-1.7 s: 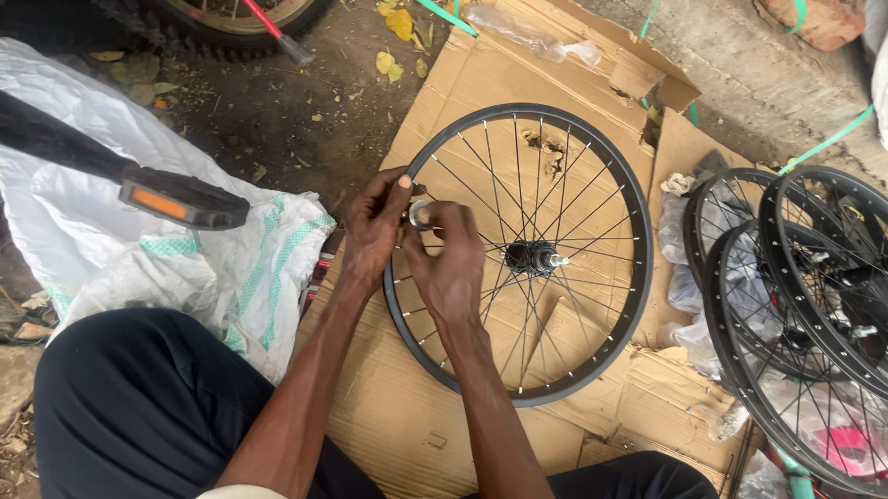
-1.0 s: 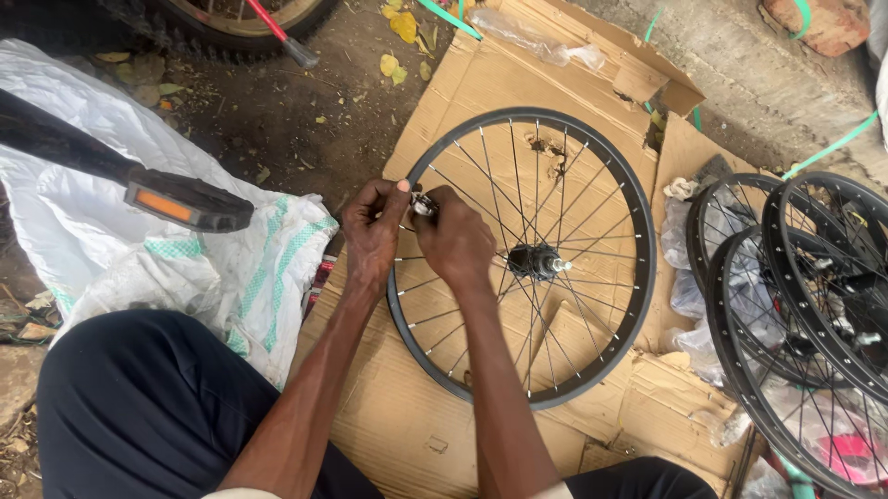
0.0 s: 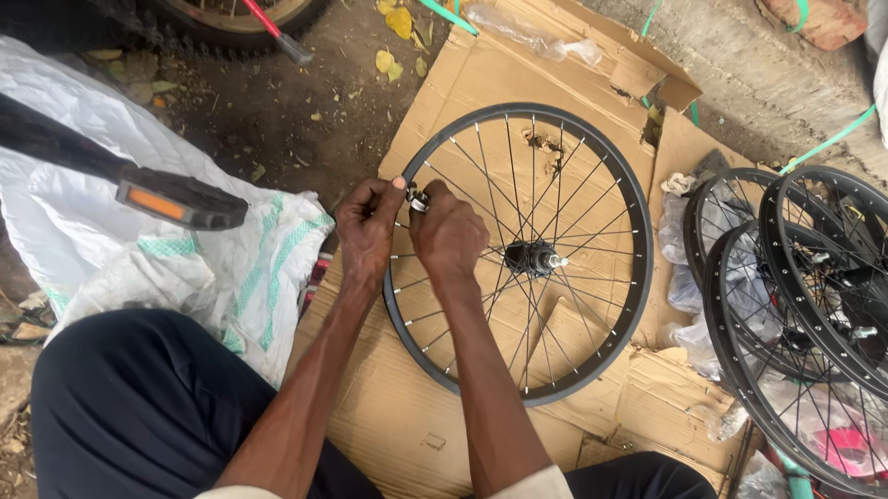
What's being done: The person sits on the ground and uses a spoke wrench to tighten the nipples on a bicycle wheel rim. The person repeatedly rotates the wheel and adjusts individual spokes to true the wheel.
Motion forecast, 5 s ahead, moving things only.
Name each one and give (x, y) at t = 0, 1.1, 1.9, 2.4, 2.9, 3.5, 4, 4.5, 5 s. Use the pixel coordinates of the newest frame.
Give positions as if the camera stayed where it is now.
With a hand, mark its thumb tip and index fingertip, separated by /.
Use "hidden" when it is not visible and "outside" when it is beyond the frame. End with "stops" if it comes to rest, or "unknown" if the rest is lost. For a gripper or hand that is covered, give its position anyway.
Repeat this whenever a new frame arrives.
round silver spoke wrench: (418, 201) (439, 204) (422, 201) (422, 200) (423, 201) (411, 220) (414, 219) (455, 207) (422, 201)
left hand: (400, 181)/(398, 205) (400, 177)/(403, 201) (399, 181)/(398, 203) (401, 182)/(398, 207) (403, 183)/(399, 205) (401, 180)/(403, 170) (401, 178)/(405, 195) (406, 181)/(399, 207) (403, 183)/(400, 204)
right hand: (415, 210)/(432, 203) (432, 215)/(443, 186) (415, 206)/(423, 194) (410, 210)/(429, 207) (412, 209)/(424, 204) (402, 236)/(412, 205) (413, 228)/(424, 225) (455, 224)/(466, 192) (426, 212)/(438, 202)

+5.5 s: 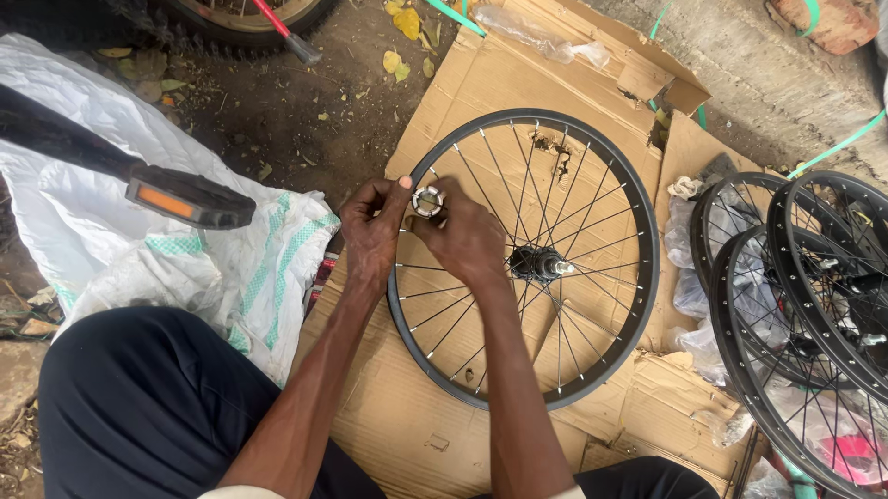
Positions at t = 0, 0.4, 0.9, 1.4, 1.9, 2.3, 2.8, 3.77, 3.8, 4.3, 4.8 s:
left hand: (407, 181)/(404, 203) (405, 183)/(405, 204) (403, 185)/(404, 203) (404, 185)/(403, 207) (403, 185)/(399, 212) (411, 184)/(410, 172) (406, 184)/(408, 190) (410, 180)/(410, 207) (411, 180)/(410, 206) (413, 184)/(417, 201) (411, 184)/(411, 207)
right hand: (413, 215)/(431, 201) (418, 214)/(435, 200) (417, 212)/(433, 200) (429, 221)/(437, 208) (418, 212)/(428, 213) (435, 225)/(449, 201) (430, 197)/(433, 189) (449, 226)/(435, 190) (446, 223)/(434, 189) (418, 207)/(431, 207) (433, 210)/(440, 206)

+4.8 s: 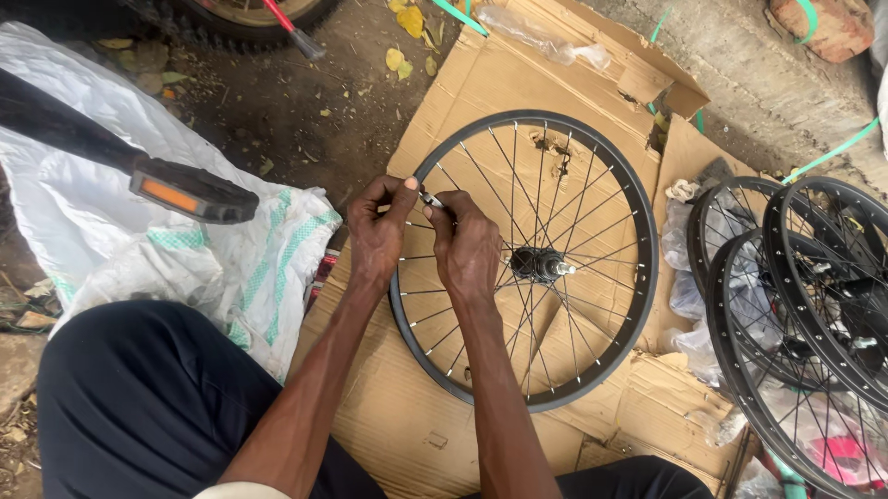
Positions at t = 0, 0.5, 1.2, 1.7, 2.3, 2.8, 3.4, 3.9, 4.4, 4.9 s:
left hand: (412, 182)/(411, 205) (408, 185)/(411, 203) (410, 184)/(410, 201) (402, 190)/(405, 206) (399, 189)/(400, 206) (406, 179)/(416, 178) (403, 182)/(402, 202) stops
right hand: (433, 209)/(441, 204) (421, 210)/(443, 197) (418, 215)/(440, 202) (416, 210)/(426, 208) (412, 215)/(429, 199) (429, 218)/(453, 197) (417, 213)/(434, 202) (420, 202)/(435, 207) (413, 217)/(432, 209) (425, 212)/(441, 209)

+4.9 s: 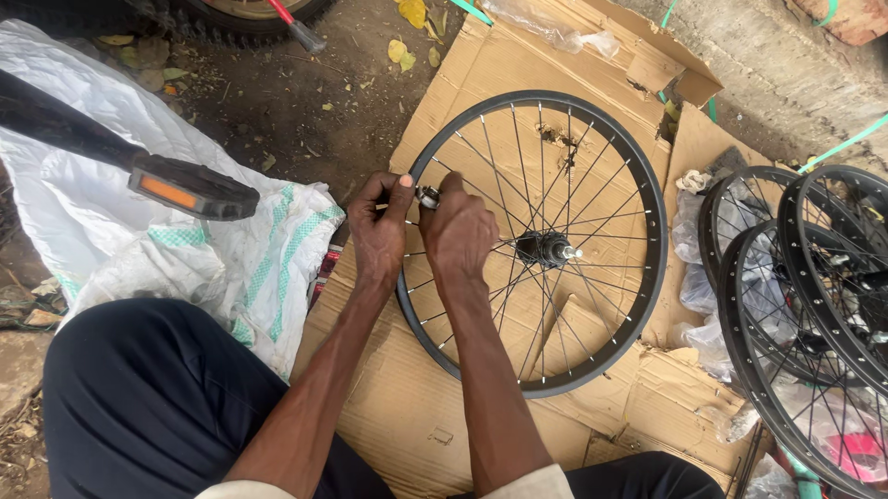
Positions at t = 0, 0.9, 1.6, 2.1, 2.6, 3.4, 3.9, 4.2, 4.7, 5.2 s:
left hand: (409, 179)/(409, 197) (406, 180)/(404, 198) (406, 173)/(413, 184) (408, 175)/(412, 185) (408, 179)/(413, 188) (409, 177)/(404, 202) (409, 182)/(406, 202) (412, 180)/(410, 178) (408, 175)/(408, 191) (408, 175)/(405, 194)
right hand: (430, 206)/(446, 202) (418, 192)/(434, 203) (438, 199)/(442, 172) (421, 203)/(438, 188) (421, 199)/(430, 186) (432, 190)/(438, 187) (422, 211)/(428, 206) (432, 222)/(440, 203) (435, 205)/(435, 178) (422, 201)/(440, 196)

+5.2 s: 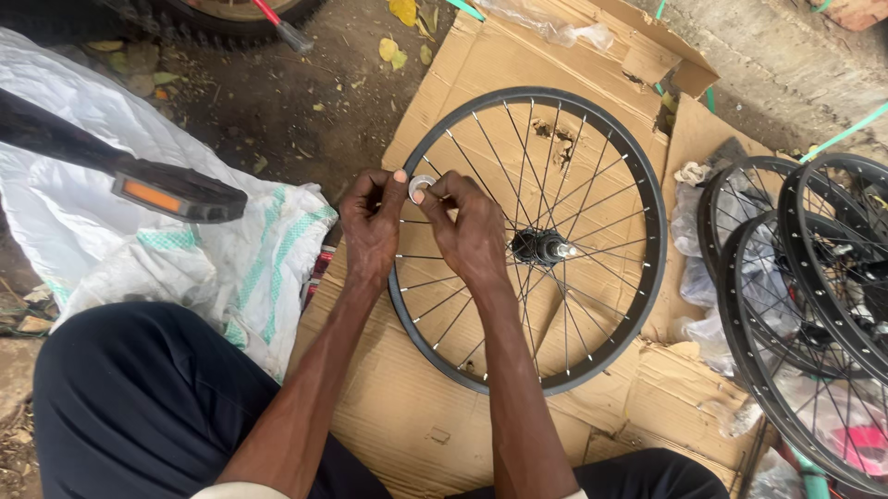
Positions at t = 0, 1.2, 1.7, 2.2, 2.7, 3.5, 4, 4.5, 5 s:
round silver spoke wrench: (422, 189) (421, 194) (442, 193) (422, 186) (421, 190) (420, 191) (415, 192) (449, 198) (425, 192)
left hand: (402, 174)/(400, 193) (403, 176)/(400, 197) (403, 174)/(411, 180) (404, 177)/(408, 193) (403, 178)/(403, 195) (403, 179)/(408, 193) (398, 181)/(401, 196) (403, 172)/(413, 179) (402, 179)/(405, 187)
right hand: (417, 200)/(435, 195) (409, 210)/(425, 208) (436, 206)/(447, 180) (419, 192)/(432, 197) (421, 196)/(431, 179) (408, 188)/(427, 180) (414, 204)/(424, 209) (439, 208)/(458, 184) (434, 205)/(448, 195)

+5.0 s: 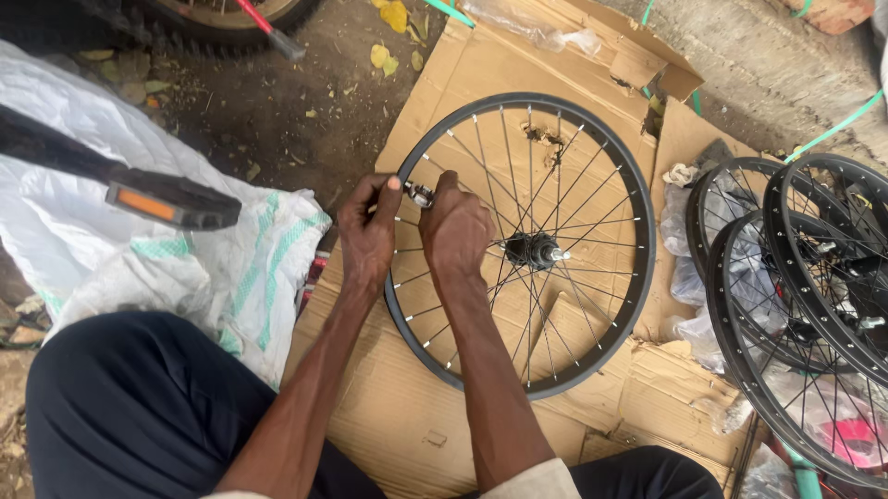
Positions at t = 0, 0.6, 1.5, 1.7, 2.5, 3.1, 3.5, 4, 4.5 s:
right hand: (428, 208)/(442, 198) (414, 194)/(428, 203) (407, 207)/(425, 208) (409, 217)/(422, 210) (414, 197)/(428, 189) (407, 204)/(423, 190) (412, 195)/(420, 183) (413, 203)/(423, 202) (418, 180)/(425, 191)

